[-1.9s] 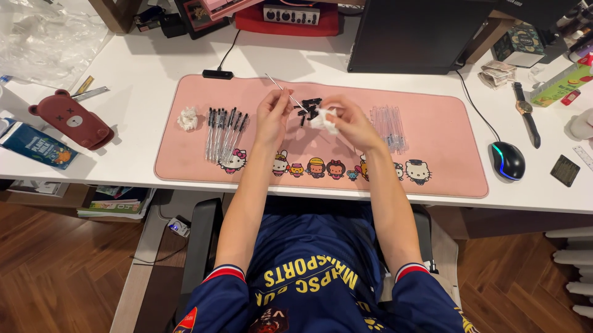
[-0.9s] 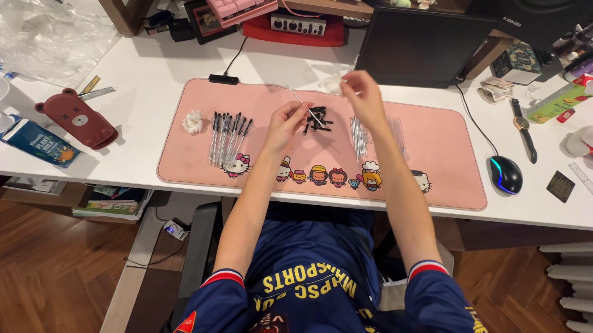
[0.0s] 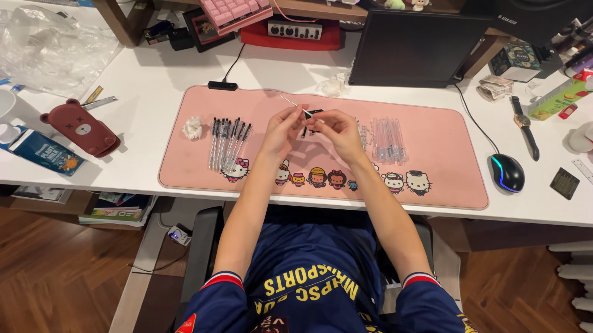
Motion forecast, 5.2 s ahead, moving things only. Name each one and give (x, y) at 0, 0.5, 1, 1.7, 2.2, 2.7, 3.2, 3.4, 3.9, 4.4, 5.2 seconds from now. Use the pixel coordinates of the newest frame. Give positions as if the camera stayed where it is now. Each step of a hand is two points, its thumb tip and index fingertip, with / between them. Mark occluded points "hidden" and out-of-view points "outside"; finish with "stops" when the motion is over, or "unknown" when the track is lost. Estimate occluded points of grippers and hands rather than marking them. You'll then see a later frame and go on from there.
thin white pen refill: (298, 107) (358, 91) (356, 106) (364, 95) (373, 104) (359, 105) (354, 108) (350, 111) (341, 113) (328, 119) (320, 123)
clear pen barrel: hidden (285, 143) (289, 128) (302, 106) (316, 107) (320, 139) (318, 143) (317, 143) (315, 140) (318, 129) (317, 127)
left hand: (298, 107)/(304, 106) (290, 103)/(297, 101) (294, 136)/(280, 135) (299, 118)/(301, 123) (312, 130)/(316, 131) (314, 150)/(317, 154) (312, 153)/(315, 154) (313, 153)/(316, 154) (315, 147)/(314, 151) (315, 136)/(317, 136) (315, 134)/(316, 134)
right hand: (313, 124)/(311, 115) (383, 94)/(379, 92) (386, 95)/(376, 99) (392, 87)/(385, 86) (392, 81)/(391, 78) (381, 87)/(383, 85) (377, 88)/(379, 86) (375, 88)/(377, 86) (361, 92)/(363, 90) (349, 95)/(352, 92) (339, 103)/(338, 101)

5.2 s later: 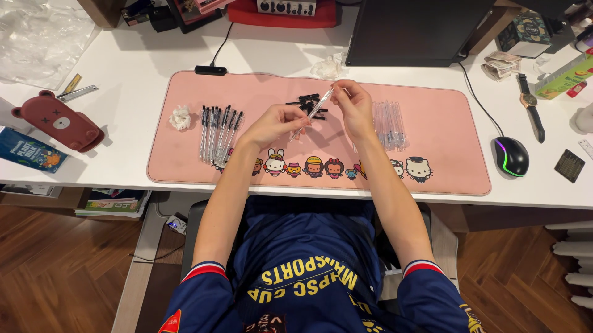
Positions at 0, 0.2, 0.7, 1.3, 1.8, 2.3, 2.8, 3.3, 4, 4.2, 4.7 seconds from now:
thin white pen refill: (315, 110) (314, 111) (313, 111) (310, 114) (309, 120) (309, 122) (309, 123) (307, 128) (305, 131) (305, 130) (302, 135)
clear pen barrel: (311, 115) (311, 114) (311, 114) (310, 114) (309, 120) (309, 122) (309, 124) (307, 128) (305, 131) (305, 130) (302, 135)
left hand: (310, 122)/(311, 122) (311, 122)/(313, 121) (308, 122)/(310, 120) (311, 125)/(312, 122) (312, 130)/(313, 127) (312, 133)/(314, 130) (313, 136)/(315, 132) (310, 126)/(313, 120) (311, 127)/(311, 120) (312, 126)/(312, 119) (307, 128)/(305, 112)
right hand: (336, 87)/(335, 85) (334, 88)/(333, 86) (331, 89)/(330, 89) (325, 96)/(323, 85) (318, 103)/(319, 86) (315, 106)/(318, 83) (314, 106)/(315, 90) (311, 110)/(314, 94) (308, 113)/(311, 97) (307, 112)/(309, 96) (307, 120)/(306, 107)

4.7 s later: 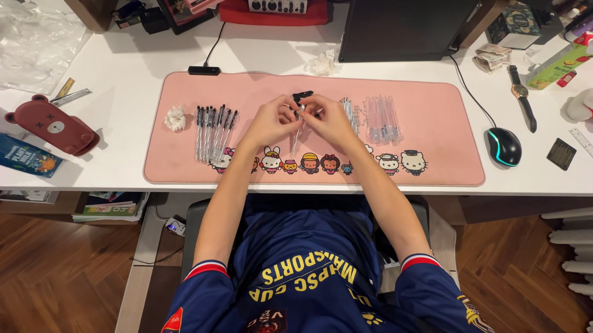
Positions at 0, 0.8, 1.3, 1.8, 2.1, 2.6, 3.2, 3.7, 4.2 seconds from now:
clear pen barrel: (296, 132) (291, 139) (281, 140) stops
black pen cap: hidden hidden hidden hidden (314, 108) (314, 107) (296, 96) (275, 90) (282, 86)
left hand: (302, 126)/(299, 110) (299, 134)/(288, 120) (283, 134)/(274, 125) (286, 133)/(275, 124) (286, 131)/(275, 123) (287, 130)/(276, 124) (294, 93)/(294, 85) (267, 79)/(273, 82) (277, 86)/(282, 77)
right hand: (301, 118)/(300, 105) (299, 118)/(297, 104) (327, 104)/(328, 98) (315, 111)/(318, 108) (314, 112)/(317, 108) (318, 107)/(319, 105) (300, 100)/(301, 95) (316, 70)/(319, 46) (327, 59)/(325, 57)

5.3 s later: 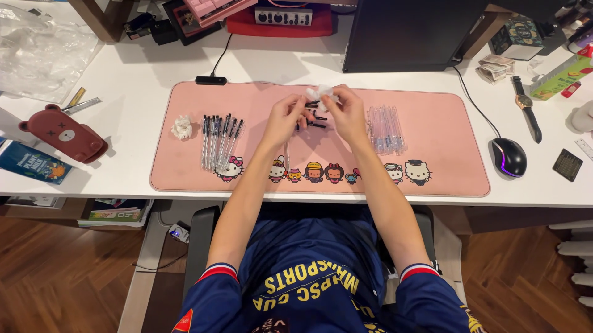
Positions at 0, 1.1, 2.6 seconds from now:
left hand: (305, 97)/(312, 102) (315, 107)/(317, 112) (307, 102)/(310, 106)

